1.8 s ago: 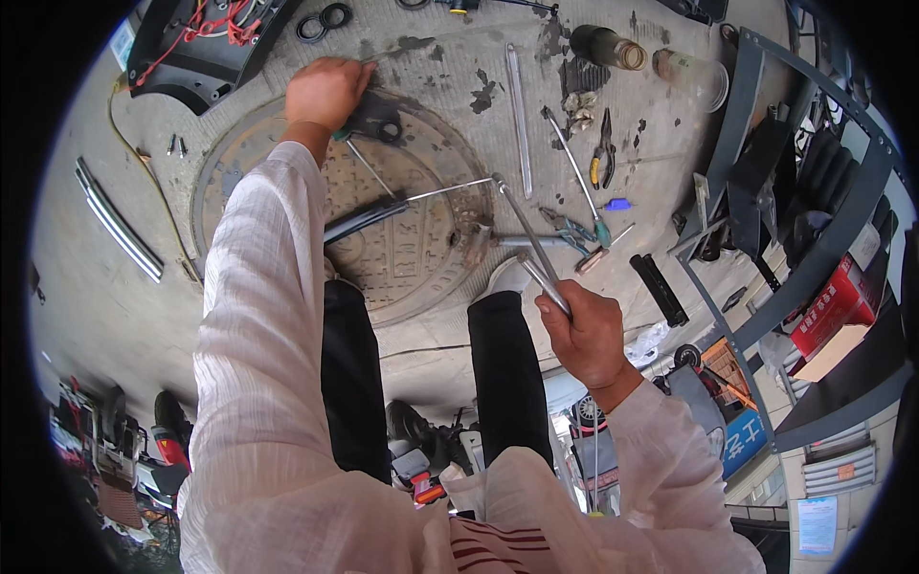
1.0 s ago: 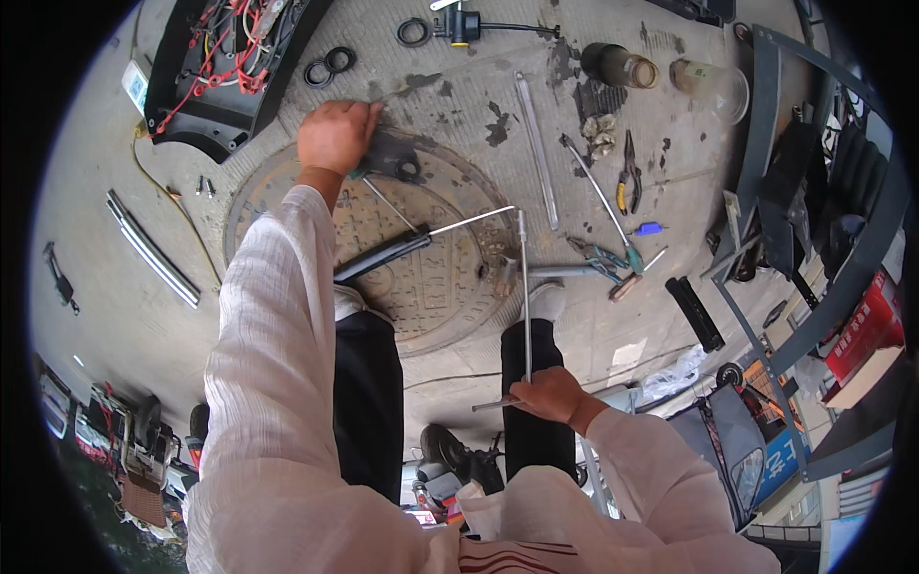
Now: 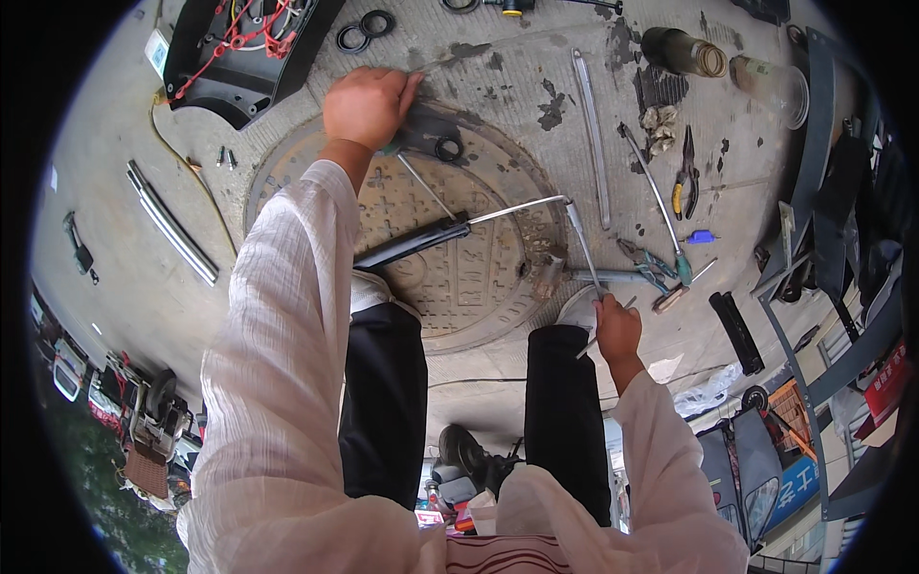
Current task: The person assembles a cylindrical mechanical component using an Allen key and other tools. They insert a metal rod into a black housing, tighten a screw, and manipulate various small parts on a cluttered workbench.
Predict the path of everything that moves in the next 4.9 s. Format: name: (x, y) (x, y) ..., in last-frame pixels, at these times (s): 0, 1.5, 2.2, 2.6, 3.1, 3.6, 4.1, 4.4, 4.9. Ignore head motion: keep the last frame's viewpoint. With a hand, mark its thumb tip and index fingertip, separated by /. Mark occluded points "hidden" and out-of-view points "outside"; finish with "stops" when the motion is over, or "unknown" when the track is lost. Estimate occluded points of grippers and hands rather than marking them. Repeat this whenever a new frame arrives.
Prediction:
black and chrome shock absorber tube: (409, 245) (409, 245) (376, 255) (357, 275) (406, 455) (523, 312) (576, 363) (568, 302) (560, 273)
long L-shaped Allen key: (518, 207) (514, 192) (510, 205) (510, 404) hidden outside outside hidden hidden
T-handle socket wrench: (589, 263) (621, 310) (621, 310) (621, 310) (621, 310) (621, 310) (621, 310) (621, 310) hidden
green-handled screwdriver: (415, 175) (301, 112) (302, 165) stops
left hand: (418, 77)/(394, 93) (230, 114)/(185, 128) (413, 243)/(400, 223) (381, 272)/(366, 246) (553, 373)/(509, 362) (606, 289)/(567, 254) (602, 349)/(610, 321) (653, 259)/(614, 236) (648, 252)/(622, 218)
right hand: (595, 303)/(605, 309) (558, 196)/(555, 179) (554, 214)/(550, 203) (623, 377)/(611, 373) unknown

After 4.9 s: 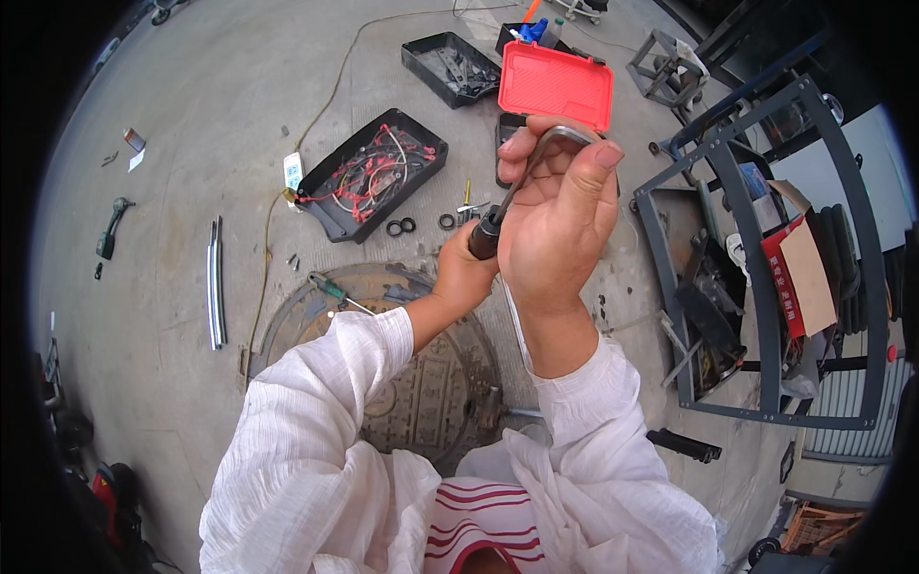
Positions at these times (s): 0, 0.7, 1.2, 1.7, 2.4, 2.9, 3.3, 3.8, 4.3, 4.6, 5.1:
black and chrome shock absorber tube: (484, 238) (494, 245) (502, 257) (498, 240) (512, 255) (509, 261) (512, 260) (510, 257) (516, 274) (501, 246) (498, 248)
long L-shaped Allen key: (528, 166) (565, 136) (567, 183) (541, 166) (542, 181) (576, 213) (570, 201) (593, 188) (596, 231) (540, 180) (551, 185)
left hand: (516, 251)/(503, 237) (518, 274)/(517, 251) (516, 294)/(510, 277) (517, 267)/(515, 250) (525, 290)/(519, 271) (519, 295)/(513, 278) (523, 292)/(523, 274) (521, 292)/(522, 271) (518, 306)/(521, 284) (519, 278)/(506, 265) (518, 282)/(503, 270)
right hand: (620, 146)/(541, 125) (587, 147)/(566, 121) (623, 170)/(531, 152) (628, 157)/(555, 150) (593, 144)/(545, 130) (604, 181)/(547, 180) (621, 204)/(579, 139) (650, 141)/(571, 136) (649, 197)/(576, 236) (534, 186)/(539, 174) (528, 206)/(534, 197)

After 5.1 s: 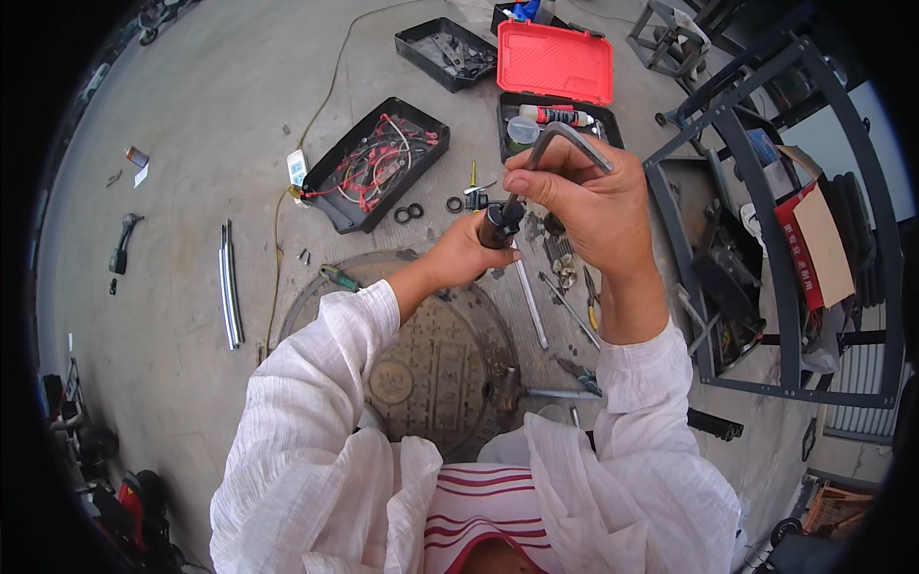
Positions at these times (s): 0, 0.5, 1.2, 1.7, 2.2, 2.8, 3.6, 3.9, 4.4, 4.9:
black and chrome shock absorber tube: (497, 227) (495, 216) (508, 241) (500, 236) (495, 236) (490, 236) (488, 237) (485, 244) (490, 238) (493, 235)
long L-shaped Allen key: (536, 156) (535, 133) (559, 173) (546, 192) (568, 158) (532, 145) (524, 165) (531, 191) (540, 150) (549, 145)
left hand: (520, 260)/(504, 249) (519, 232)/(511, 216) (530, 269)/(519, 253) (527, 266)/(514, 249) (520, 268)/(505, 254) (510, 268)/(501, 250) (511, 267)/(503, 250) (510, 269)/(510, 244) stops
right hand: (514, 180)/(520, 170) (576, 126)/(542, 85) (629, 93)/(537, 93) (577, 118)/(575, 87) (583, 102)/(529, 91) (502, 175)/(516, 167) (504, 194)/(495, 173) (510, 208)/(503, 191) (516, 181)/(509, 173) (536, 169)/(518, 146)

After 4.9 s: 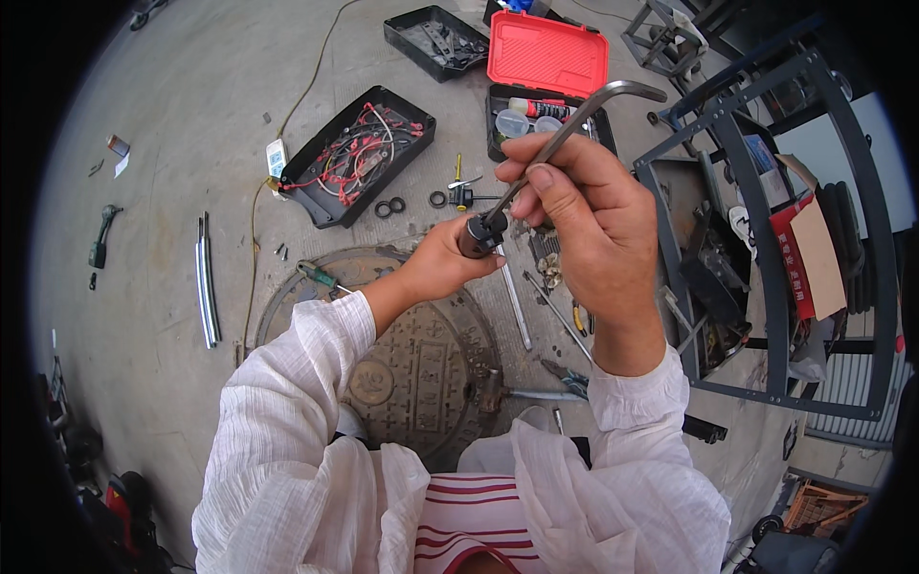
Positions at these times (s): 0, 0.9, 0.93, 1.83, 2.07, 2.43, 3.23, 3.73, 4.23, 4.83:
black and chrome shock absorber tube: (480, 237) (476, 266) (476, 266) (473, 271) (473, 270) (475, 264) stops
long L-shaped Allen key: (553, 148) (577, 200) (576, 200) (549, 247) (544, 209) (540, 190) (559, 195) (563, 185) (556, 193) (563, 203)
left hand: (501, 267)/(495, 246) (501, 287)/(494, 269) (501, 287)/(495, 269) (504, 291)/(509, 260) (503, 290)/(509, 256) (503, 285)/(511, 253) (501, 283)/(506, 256) (502, 285)/(502, 264) (502, 285)/(511, 254) (508, 277)/(514, 250)
right hand: (537, 174)/(516, 147) (546, 222)/(527, 202) (544, 223)/(524, 204) (513, 263)/(516, 237) (512, 241)/(503, 220) (514, 232)/(506, 207) (516, 231)/(509, 193) (530, 224)/(509, 199) (526, 229)/(509, 209) (522, 232)/(516, 212)

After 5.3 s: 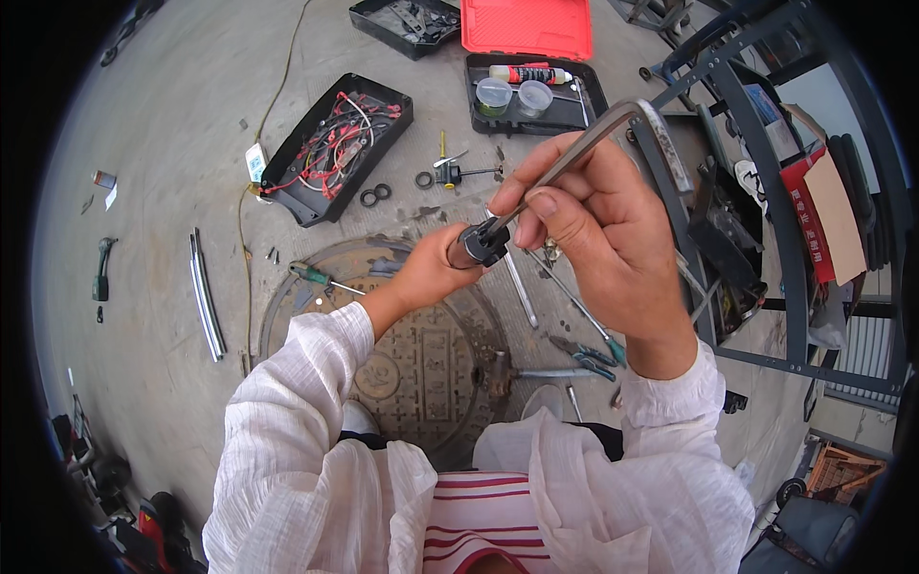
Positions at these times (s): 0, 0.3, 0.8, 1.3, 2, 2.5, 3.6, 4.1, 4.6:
black and chrome shock absorber tube: (471, 247) (482, 251) (477, 237) (478, 244) (453, 250) (449, 251) (435, 254) (424, 261) (421, 263)
long L-shaped Allen key: (572, 155) (635, 180) (678, 193) (676, 203) (621, 227) (618, 227) (612, 228) (593, 226) (595, 225)
left hand: (487, 270)/(478, 248) (488, 274)/(481, 258) (476, 257)/(471, 241) (463, 258)/(458, 240) (425, 267)/(421, 249) (420, 268)/(417, 249) (401, 274)/(401, 251) (391, 280)/(391, 260) (387, 280)/(389, 263)
right hand: (541, 194)/(523, 171) (612, 197)/(594, 180) (653, 193)/(639, 183) (653, 201)/(640, 188) (613, 220)/(608, 217) (617, 218)/(611, 216) (584, 231)/(578, 222) (577, 218)/(556, 223) (606, 210)/(582, 218)

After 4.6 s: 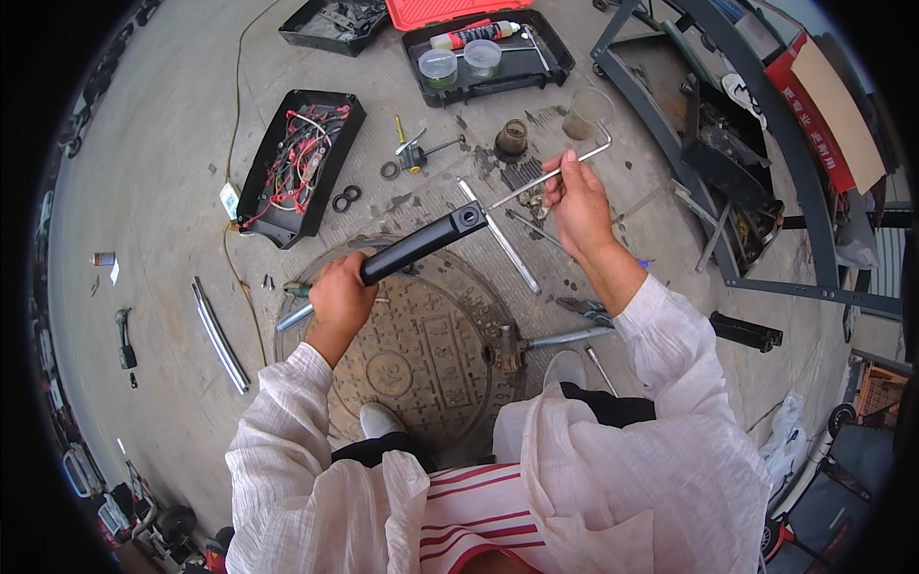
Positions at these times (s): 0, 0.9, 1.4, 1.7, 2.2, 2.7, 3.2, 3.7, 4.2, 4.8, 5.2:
black and chrome shock absorber tube: (398, 255) (398, 256) (398, 258) (399, 259) (402, 260) (415, 247) (442, 219) (457, 211) (442, 202) (435, 186) (425, 175)
long L-shaped Allen key: (553, 174) (556, 174) (548, 165) (521, 202) (532, 199) (652, 230) (645, 249) stops
small metal bolt: hidden hidden hidden (493, 217) (502, 214) (628, 228) (636, 235) stops
left hand: (368, 281)/(365, 265) (369, 283)/(365, 266) (368, 283)/(366, 266) (370, 283)/(367, 267) (372, 285)/(369, 270) (388, 282)/(381, 263) (437, 268)/(428, 253) (452, 281)/(431, 268) (406, 295)/(393, 301) (378, 275)/(359, 284) (363, 254)/(339, 266)
right hand: (572, 153)/(548, 168) (567, 155)/(543, 170) (533, 174)/(525, 180) (500, 217)/(498, 212) (516, 212)/(514, 213) (636, 228)/(640, 235) (455, 249)/(447, 222) (454, 197)/(447, 203) (447, 167)/(444, 180) (443, 151)/(435, 167) (441, 138)/(427, 153)

